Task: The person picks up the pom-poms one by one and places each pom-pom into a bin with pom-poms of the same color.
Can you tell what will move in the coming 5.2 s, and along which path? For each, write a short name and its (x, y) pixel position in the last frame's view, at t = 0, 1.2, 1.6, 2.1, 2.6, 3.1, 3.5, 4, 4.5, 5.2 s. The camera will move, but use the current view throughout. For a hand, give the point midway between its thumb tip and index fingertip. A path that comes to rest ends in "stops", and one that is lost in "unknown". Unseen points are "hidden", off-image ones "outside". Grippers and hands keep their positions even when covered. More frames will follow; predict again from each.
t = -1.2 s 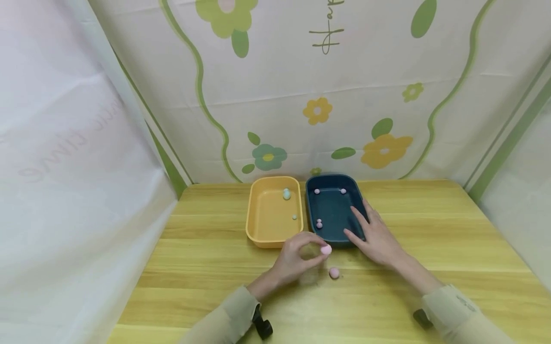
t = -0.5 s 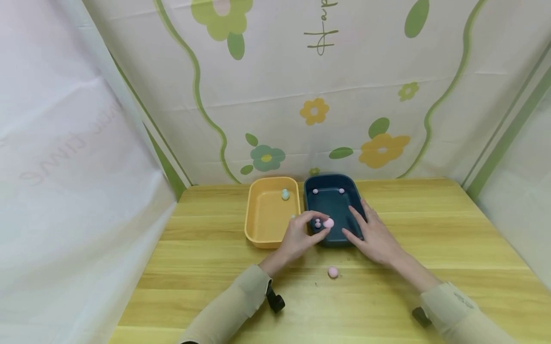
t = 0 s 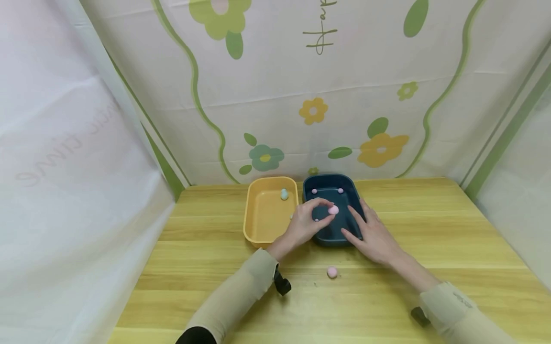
large pink pom-pom: (333, 209) (319, 228) (319, 228) (319, 228) (319, 228) (319, 228) (319, 228) (319, 228) (319, 228) hidden
large pink pom-pom: (332, 272) (332, 272) (332, 272) (332, 272) (332, 272) (332, 272) (332, 272) (330, 270) (329, 260) (335, 241)
left hand: (335, 213) (336, 211) (340, 231) (342, 258) (340, 272) (339, 277) (337, 277) (335, 274) (333, 265) (339, 245)

